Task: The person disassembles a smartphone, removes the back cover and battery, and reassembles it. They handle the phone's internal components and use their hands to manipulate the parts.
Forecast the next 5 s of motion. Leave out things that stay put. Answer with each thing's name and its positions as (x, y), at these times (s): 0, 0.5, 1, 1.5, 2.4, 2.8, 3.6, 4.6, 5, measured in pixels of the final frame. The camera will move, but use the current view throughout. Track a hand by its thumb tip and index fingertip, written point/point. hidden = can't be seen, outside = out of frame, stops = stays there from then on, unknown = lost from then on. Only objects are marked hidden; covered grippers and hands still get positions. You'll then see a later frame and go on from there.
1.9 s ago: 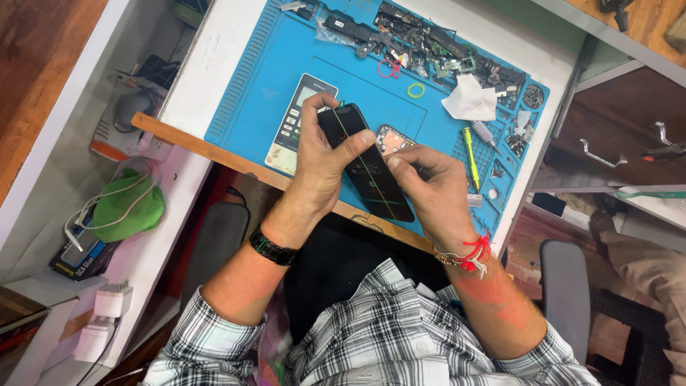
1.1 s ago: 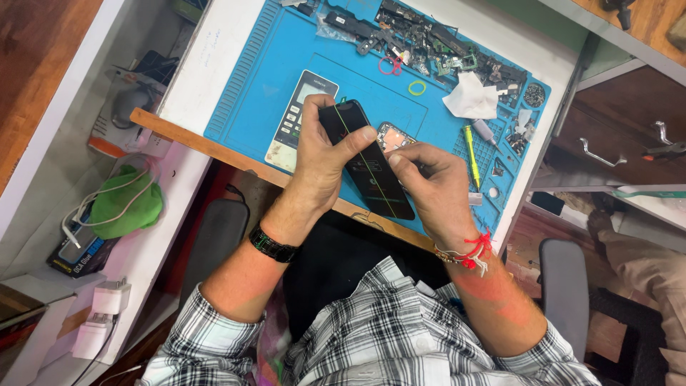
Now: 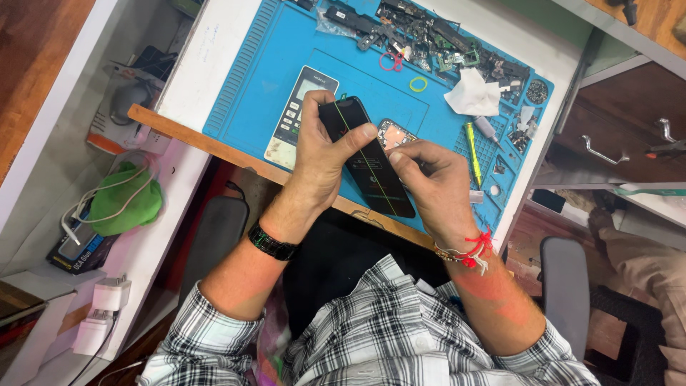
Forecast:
black smartphone with open back and green rubber band: (368, 157) (367, 157) (366, 157) (366, 157) (400, 119) (383, 113) (376, 140) (382, 150) (381, 152)
left hand: (372, 129)/(341, 100) (370, 129)/(340, 101) (371, 130)/(339, 101) (371, 129)/(340, 101) (346, 115)/(371, 83) (337, 134)/(357, 76) (359, 124)/(405, 118) (358, 126)/(409, 133) (360, 129)/(408, 132)
right hand: (395, 158)/(391, 156) (396, 159)/(390, 157) (394, 159)/(390, 157) (394, 158)/(389, 156) (415, 135)/(412, 110) (385, 152)/(396, 110) (399, 132)/(397, 119) (413, 151)/(413, 133) (408, 153)/(407, 134)

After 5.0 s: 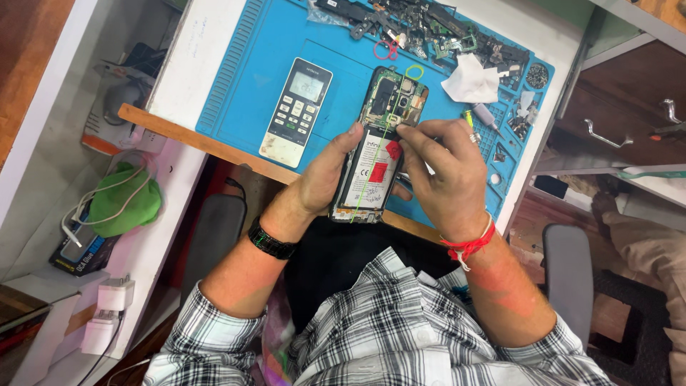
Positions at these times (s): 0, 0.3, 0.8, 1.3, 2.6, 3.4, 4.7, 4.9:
black smartphone with open back and green rubber band: (378, 146) (381, 146) (381, 148) (384, 151) (384, 155) (385, 158) (354, 141) (362, 143)
left hand: (355, 124)/(405, 126) (357, 121)/(406, 133) (358, 123)/(402, 142) (356, 127)/(407, 138) (352, 130)/(412, 145) (354, 135)/(405, 125) (360, 116)/(318, 44) (363, 118)/(329, 64)
right hand: (405, 147)/(403, 127) (408, 156)/(403, 127) (407, 157)/(400, 127) (412, 156)/(410, 131) (418, 153)/(415, 135) (417, 169)/(405, 139) (391, 171)/(390, 148) (396, 146)/(389, 139)

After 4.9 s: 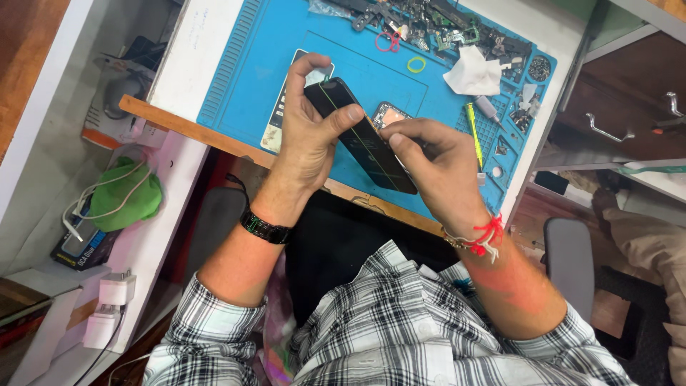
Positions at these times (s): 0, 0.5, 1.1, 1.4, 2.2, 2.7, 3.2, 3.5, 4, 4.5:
left hand: (361, 111)/(328, 59) (365, 114)/(333, 68) stops

